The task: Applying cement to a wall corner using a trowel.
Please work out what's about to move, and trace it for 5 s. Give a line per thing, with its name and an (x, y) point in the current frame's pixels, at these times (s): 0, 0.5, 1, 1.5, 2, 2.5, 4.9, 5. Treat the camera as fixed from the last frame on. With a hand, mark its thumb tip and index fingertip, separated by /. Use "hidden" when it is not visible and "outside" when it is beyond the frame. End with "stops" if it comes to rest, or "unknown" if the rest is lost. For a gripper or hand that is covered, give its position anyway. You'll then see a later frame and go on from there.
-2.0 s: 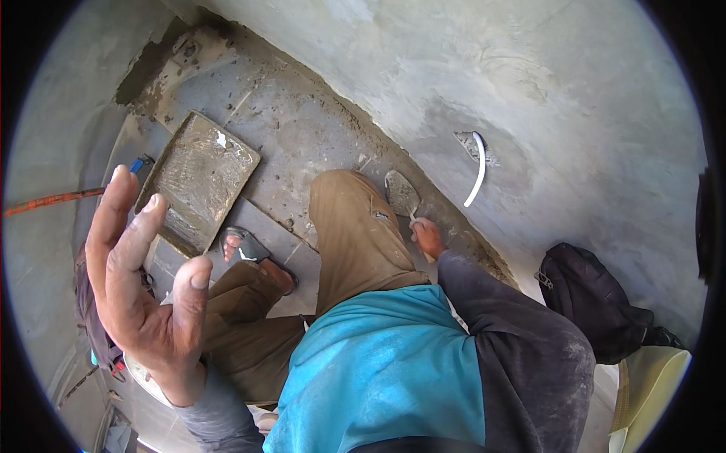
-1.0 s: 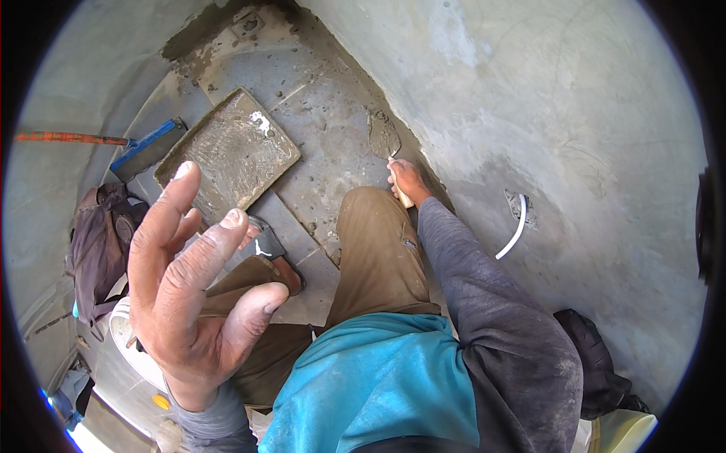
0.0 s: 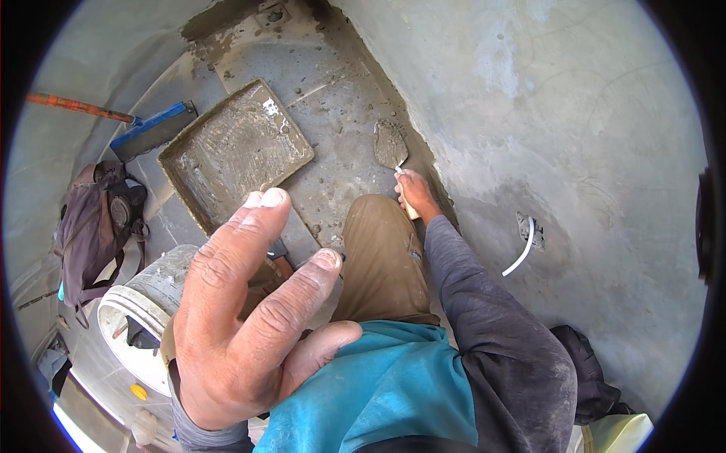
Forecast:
pointed trowel with wooden handle: (395, 159) (393, 159) (384, 152) (358, 164) (360, 95) (348, 86) (354, 100) (367, 87)
left hand: (360, 345)/(321, 258) (363, 344)/(326, 258) (365, 337)/(327, 256) (363, 334)/(326, 250) (345, 326)/(307, 248) (332, 312)/(287, 235) (414, 348)/(416, 314) (416, 347)/(418, 313)
right hand: (397, 174)/(398, 174) (397, 176)/(397, 175) (390, 166)/(389, 169) (373, 171)/(371, 174) (362, 110)/(358, 114) (352, 102)/(351, 106) (348, 142)/(357, 126) (358, 128)/(367, 113)

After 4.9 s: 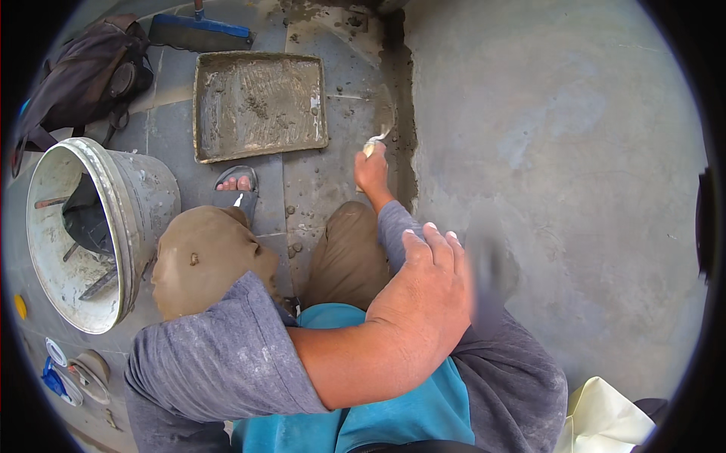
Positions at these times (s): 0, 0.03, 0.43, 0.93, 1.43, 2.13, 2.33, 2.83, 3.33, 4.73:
pointed trowel with wooden handle: (385, 123) (398, 120) (427, 56) (421, 115) (417, 101) (421, 117) (412, 151) (412, 104) (396, 149) (372, 156)
left hand: (439, 296)/(445, 268) (440, 295)/(446, 268) (445, 274)/(444, 245) (447, 260)/(452, 233) (446, 274)/(453, 245) (446, 258)/(452, 231) (442, 267)/(450, 239) (429, 253)/(441, 225) (429, 250)/(439, 225) (394, 254)/(413, 221)
right hand: (361, 152)/(374, 144) (374, 146)/(385, 138) (410, 70)/(415, 71) (408, 131)/(409, 133) (404, 121)/(411, 118) (406, 133)/(411, 134) (400, 171)/(405, 169) (397, 119)/(407, 116) (388, 176)/(397, 172) (366, 173)/(364, 174)

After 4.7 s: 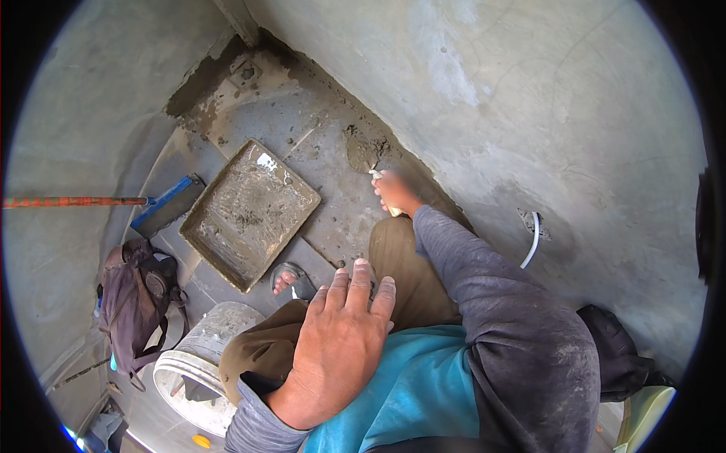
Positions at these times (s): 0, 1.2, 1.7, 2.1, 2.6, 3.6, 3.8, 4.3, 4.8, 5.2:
pointed trowel with wooden handle: (366, 163) (340, 162) (400, 145) (315, 178) (280, 184) (262, 250) (253, 246) (225, 209) (291, 105) (287, 57)
left hand: (384, 324)/(385, 281) (376, 343)/(374, 309) (385, 333)/(388, 297) (370, 352)/(368, 317) (362, 396)/(363, 366) (334, 405)/(326, 384) (332, 408)/(315, 381) (313, 372)/(303, 345) (300, 366)/(288, 320) (289, 359)/(282, 316)
right hand: (373, 182)/(375, 181) (345, 175)/(348, 175) (404, 165)/(409, 160) (342, 207)/(341, 186) (308, 190)/(306, 174) (272, 227)/(266, 224) (274, 229)/(269, 221) (245, 195)/(247, 198) (299, 128)/(307, 126) (287, 83)/(295, 76)

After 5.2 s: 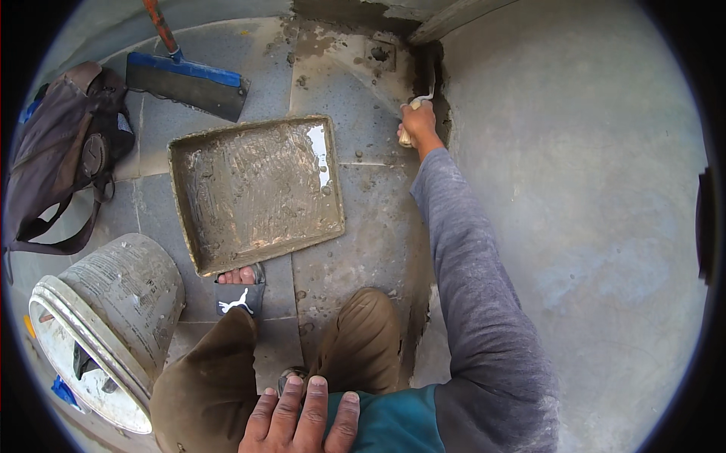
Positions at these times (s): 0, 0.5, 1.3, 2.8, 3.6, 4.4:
pointed trowel with wooden handle: (428, 88) (432, 107) (449, 106) (425, 96) (430, 108) (448, 73)
left hand: (343, 445)/(347, 396) (338, 420)/(335, 393) (364, 413)/(361, 381) (365, 408)/(370, 380) unknown
right hand: (404, 105)/(412, 105) (404, 131)/(411, 128) (416, 128)/(425, 127) (394, 95)/(404, 103) (401, 108)/(399, 111) (428, 85)/(429, 93)

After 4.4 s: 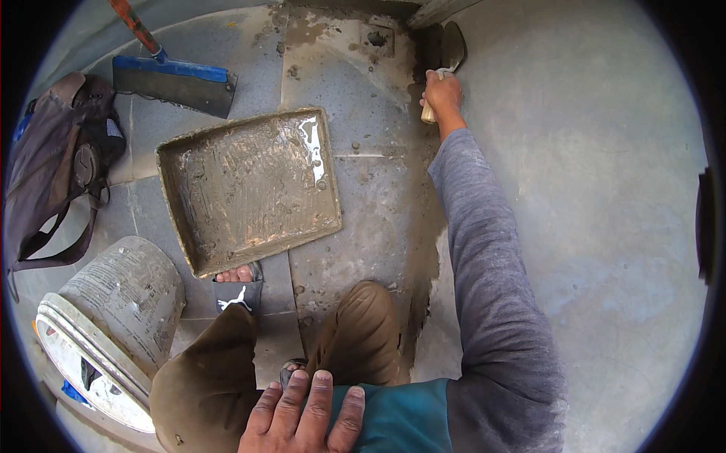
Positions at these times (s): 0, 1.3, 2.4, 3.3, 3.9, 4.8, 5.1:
pointed trowel with wooden handle: (451, 59) (435, 58) (435, 100) (437, 80) (432, 97) (432, 93) (418, 91)
left hand: (351, 443)/(353, 392) (343, 428)/(352, 379) (349, 420)/(355, 395) (346, 431)/(354, 383) (345, 437)/(355, 388) (339, 421)/(342, 388) (346, 420)/(345, 392)
right hand: (430, 71)/(431, 80) (416, 70)/(420, 82) (413, 116)/(419, 123) (413, 93)/(420, 100) (413, 113)/(416, 122) (404, 102)/(417, 107) (393, 110)/(410, 109)

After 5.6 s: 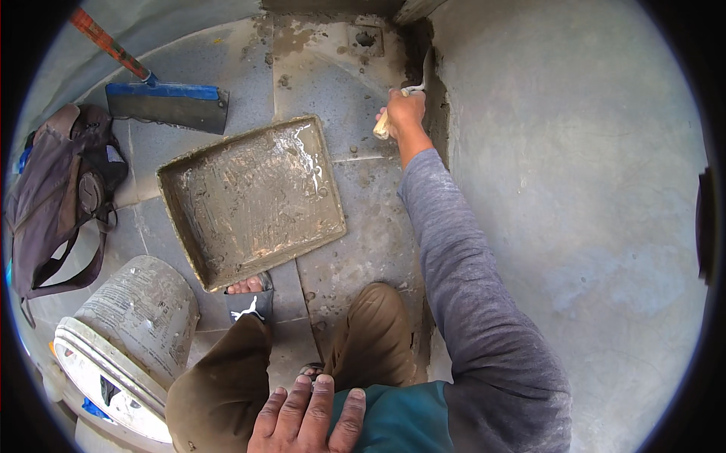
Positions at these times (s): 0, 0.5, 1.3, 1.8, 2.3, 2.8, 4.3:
pointed trowel with wooden handle: (425, 78) (430, 76) (422, 95) (428, 85) (422, 96) (420, 65) (396, 101)
left hand: (351, 429)/(354, 396) (357, 428)/(365, 403) (352, 443)/(365, 400) (363, 436)/(369, 408) (359, 439)/(367, 393) (345, 428)/(350, 384) (334, 419)/(341, 379)
right hand: (393, 92)/(405, 95) (397, 84)/(401, 89) (395, 113)/(401, 114) (401, 90)/(399, 93) (403, 117)/(407, 120) (398, 82)/(402, 84) (395, 112)/(379, 111)

